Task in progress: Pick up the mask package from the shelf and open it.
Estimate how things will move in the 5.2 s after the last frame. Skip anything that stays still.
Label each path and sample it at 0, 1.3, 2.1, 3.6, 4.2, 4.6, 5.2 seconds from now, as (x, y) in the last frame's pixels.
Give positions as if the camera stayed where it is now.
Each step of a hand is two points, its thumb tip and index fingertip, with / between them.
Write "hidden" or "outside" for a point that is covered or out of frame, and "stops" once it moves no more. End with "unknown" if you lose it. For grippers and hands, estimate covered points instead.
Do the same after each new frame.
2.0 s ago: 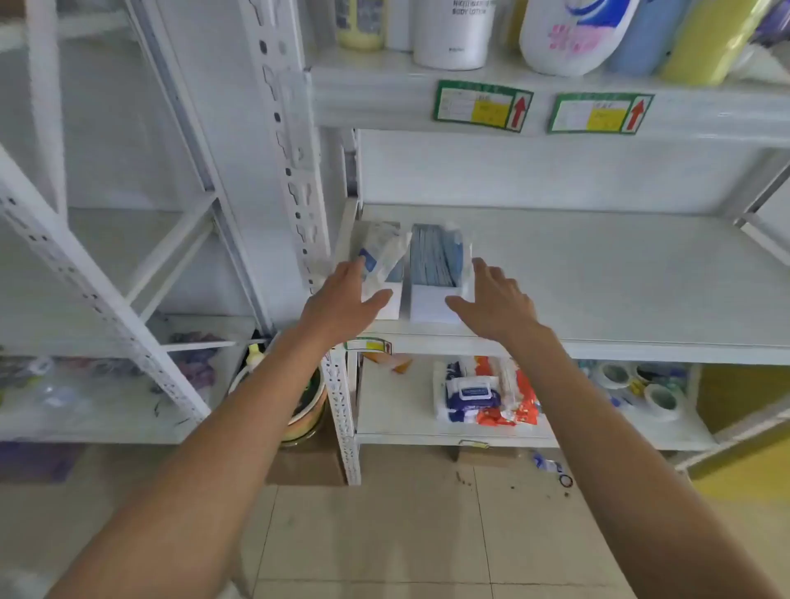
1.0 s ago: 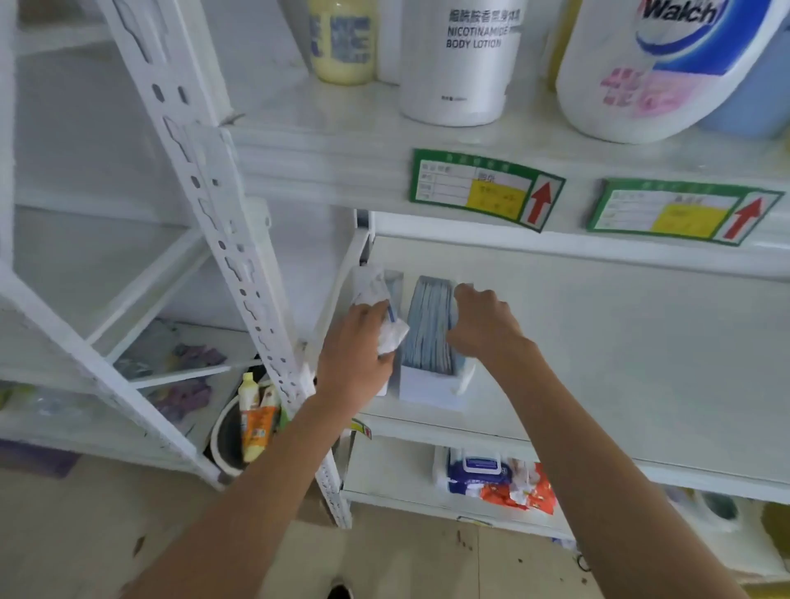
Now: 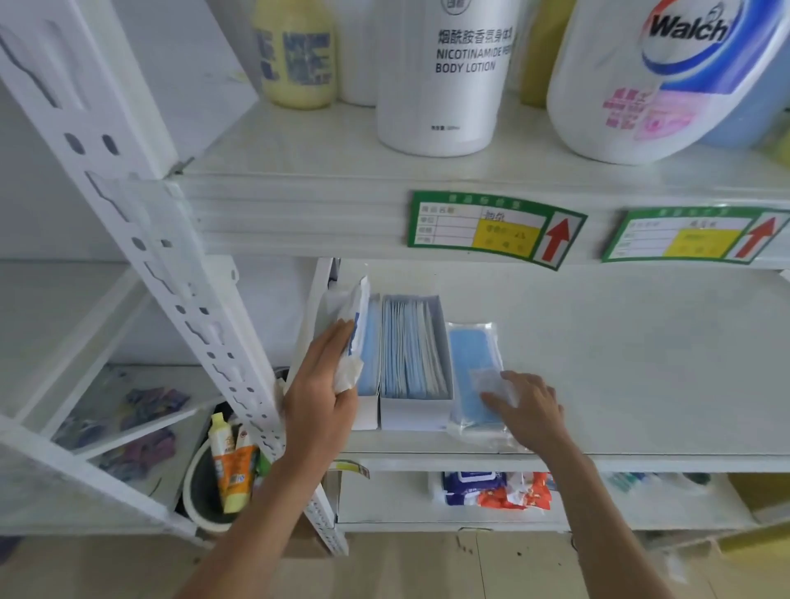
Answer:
white mask package with blue stripe: (352, 331) (477, 376) (487, 366) stops
wrapped white masks: hidden hidden hidden (329, 313) (391, 331) (399, 312) (409, 318)
left hand: (340, 376)/(347, 324) (366, 371)/(364, 345) (330, 374)/(335, 354) (314, 337)/(300, 292) (378, 363)/(375, 313) (405, 346)/(410, 308) (426, 376)/(426, 327)
right hand: (485, 395)/(503, 376) (502, 348)/(503, 335) (421, 365)/(425, 335) (422, 382)/(402, 365) (424, 339)/(413, 327) (417, 369)/(416, 371) (437, 361)/(420, 369)

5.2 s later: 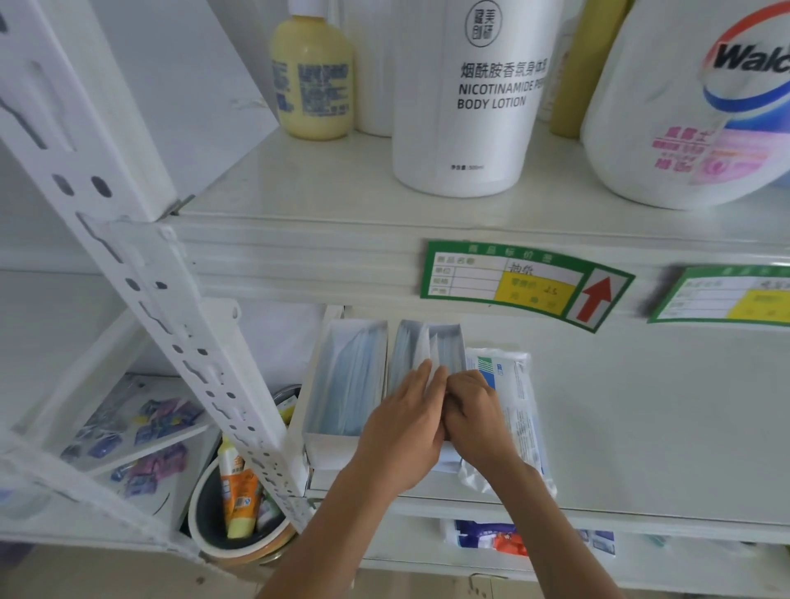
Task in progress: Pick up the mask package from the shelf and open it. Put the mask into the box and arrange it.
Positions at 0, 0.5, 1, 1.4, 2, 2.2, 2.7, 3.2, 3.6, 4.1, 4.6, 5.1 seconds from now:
bunch of wrapped blue masks: hidden hidden hidden hidden (399, 363) (399, 363) (399, 363) (401, 363) (408, 369) (408, 370) (376, 362) (391, 369)
left hand: (440, 415)/(442, 363) (416, 411)/(421, 384) (396, 421)/(413, 399) (396, 417)/(407, 400) (397, 412)/(395, 411) (397, 416)/(399, 414) (390, 417)/(411, 384) (379, 412)/(390, 383) (386, 423)/(395, 391) (429, 421)/(404, 371) (368, 400)/(346, 365) (384, 393)/(365, 360)
right hand: (452, 399)/(434, 406) (430, 375)/(422, 369) (428, 388)/(420, 371) (408, 397)/(405, 376) (409, 395)/(417, 364) (435, 400)/(415, 376) (410, 379)/(409, 379) (388, 382)/(391, 358) (398, 386)/(411, 366) (404, 367)/(416, 329) (385, 390)/(386, 377) (409, 360)/(410, 365)

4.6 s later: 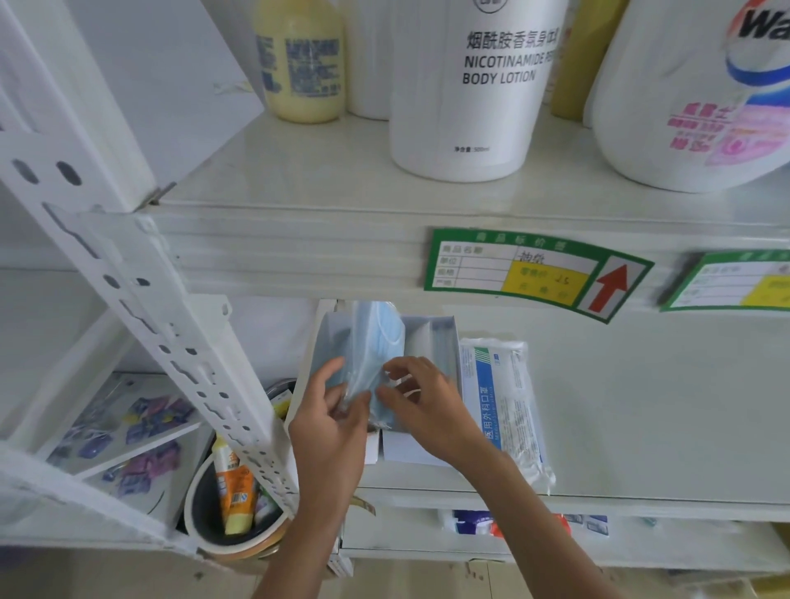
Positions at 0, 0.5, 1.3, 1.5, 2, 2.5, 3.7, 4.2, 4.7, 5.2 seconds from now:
bunch of wrapped blue masks: (373, 356) (389, 362) (382, 375) (377, 372) (351, 345) (335, 355) (349, 353) (343, 356) stops
left hand: (366, 394)/(343, 359) (382, 387)/(362, 354) (350, 387)/(350, 366) (357, 387)/(342, 364) (330, 415)/(322, 339) (329, 410)/(309, 326) (354, 415)/(358, 352) (359, 419)/(362, 375) (359, 411)/(356, 391) (358, 410)/(356, 387)
right hand: (382, 384)/(383, 371) (406, 353)/(407, 357) (397, 390)/(397, 374) (401, 391)/(399, 374) (338, 361)/(348, 350) (358, 404)/(357, 403) (371, 431)/(360, 380) (371, 409)/(362, 401) (386, 404)/(375, 390) (382, 397)/(375, 393)

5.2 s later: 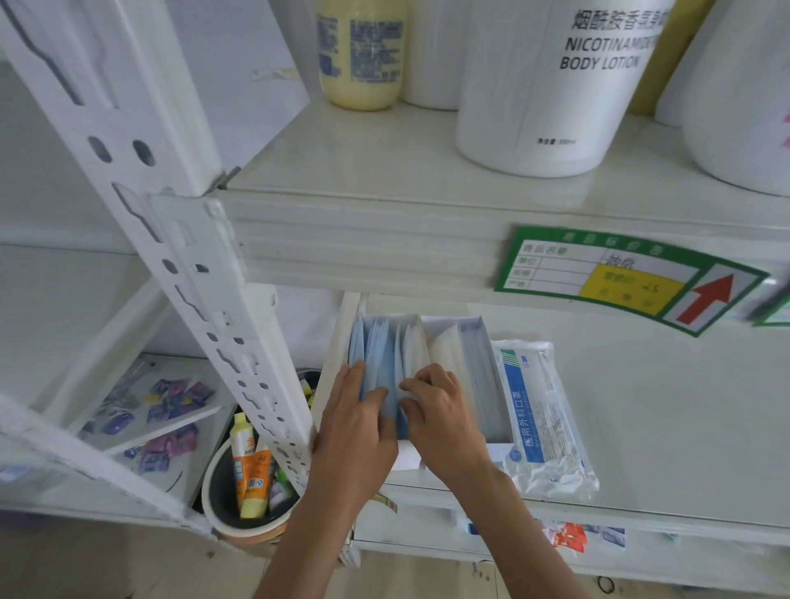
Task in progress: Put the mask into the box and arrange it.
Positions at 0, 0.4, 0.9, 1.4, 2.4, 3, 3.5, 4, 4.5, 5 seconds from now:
stack of wrapped white masks: (413, 352) (413, 352) (413, 352) (413, 352) (412, 363) (405, 360) (401, 360) (410, 366) (404, 361) (441, 368)
left hand: (385, 406)/(383, 383) (365, 405)/(377, 371) (365, 404)/(369, 370) (386, 409)/(368, 376) (388, 415)/(369, 373) (387, 404)/(381, 392) (400, 411)/(387, 418) (397, 376)/(401, 379) (382, 373)/(379, 362) (419, 378)/(399, 322)
right hand: (409, 395)/(402, 390) (415, 396)/(408, 373) (387, 405)/(413, 372) (425, 406)/(419, 382) (426, 403)/(413, 378) (405, 406)/(409, 393) (422, 414)/(398, 393) (445, 391)/(453, 386) (446, 395)/(454, 357) (478, 391)/(483, 350)

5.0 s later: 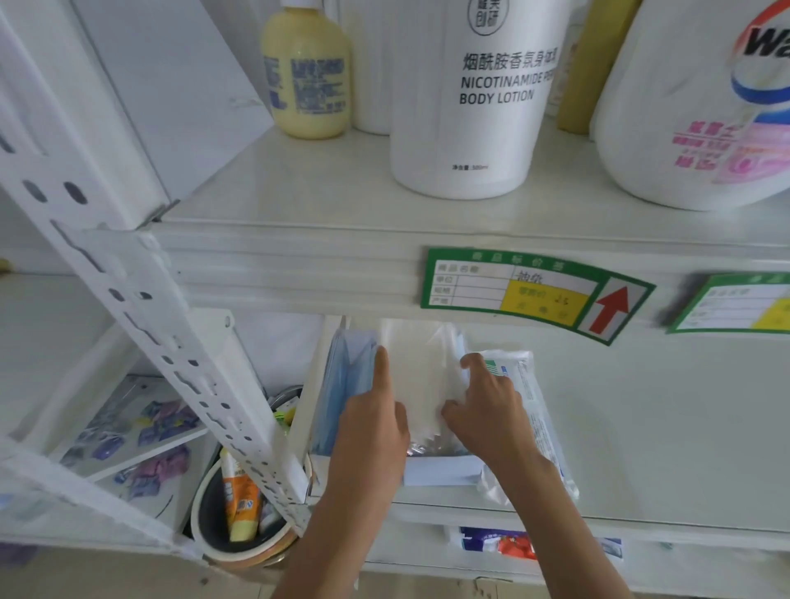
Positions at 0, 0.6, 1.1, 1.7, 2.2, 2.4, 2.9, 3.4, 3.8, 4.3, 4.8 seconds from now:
stack of wrapped white masks: (413, 382) (424, 353) (414, 355) (414, 366) (421, 361) (416, 361) stops
stack of wrapped blue masks: hidden hidden hidden (451, 369) (450, 373) (446, 375) (445, 386) (445, 374) (443, 363) (436, 372) (433, 370)
left hand: (392, 392)/(371, 337) (430, 389)/(416, 334) (437, 421)/(435, 364) (428, 424)/(426, 408) (432, 429)/(439, 394) (430, 424)/(437, 415) (412, 425)/(431, 415) (420, 413)/(436, 410) (418, 414)/(440, 368) (441, 420)/(439, 406) (437, 423)/(431, 392)
right hand: (453, 403)/(458, 362) (440, 417)/(432, 389) (445, 407)/(435, 378) (452, 418)/(447, 409) (439, 410)/(450, 403) (441, 406)/(450, 406) (456, 415)/(467, 379) (439, 427)/(460, 371) (427, 417)/(433, 377) (448, 450)/(447, 425) (435, 446)/(423, 388)

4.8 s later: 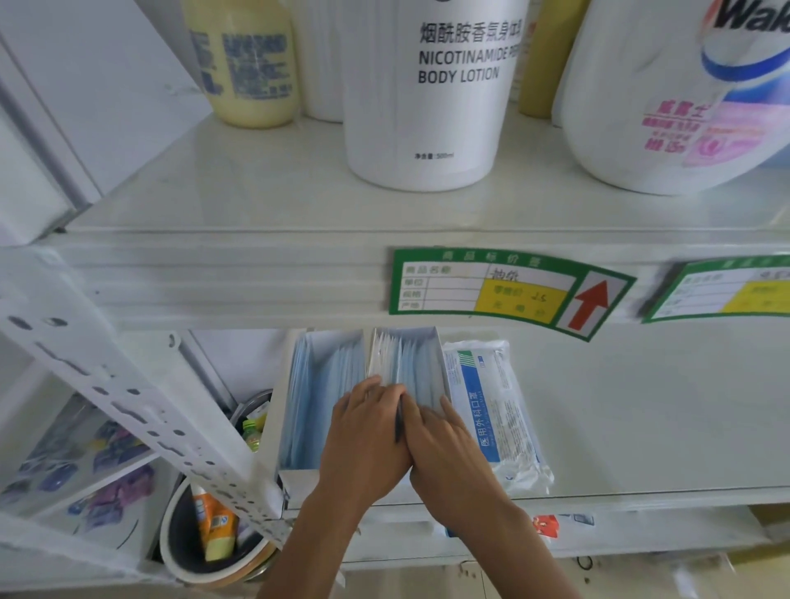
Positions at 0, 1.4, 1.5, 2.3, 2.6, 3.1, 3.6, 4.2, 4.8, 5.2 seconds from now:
stack of wrapped blue masks: (407, 368) (399, 367) (397, 366) (401, 376) (382, 383) (323, 392) (321, 389) (298, 385) (318, 365) (296, 354)
left hand: (414, 421)/(406, 390) (392, 401)/(395, 366) (391, 403)/(399, 371) (387, 405)/(401, 379) (349, 385)/(360, 349) (324, 416)/(259, 380) (296, 407)/(317, 411) (301, 456)/(286, 384) (315, 402)/(290, 338) (301, 401)/(280, 340)
right hand: (413, 445)/(398, 387) (406, 446)/(400, 407) (405, 450)/(390, 416) (422, 447)/(405, 425) (414, 444)/(399, 417) (370, 449)/(359, 428) (370, 447)/(352, 397) (339, 456)/(320, 405) (343, 438)/(336, 406) (347, 431)/(359, 379)

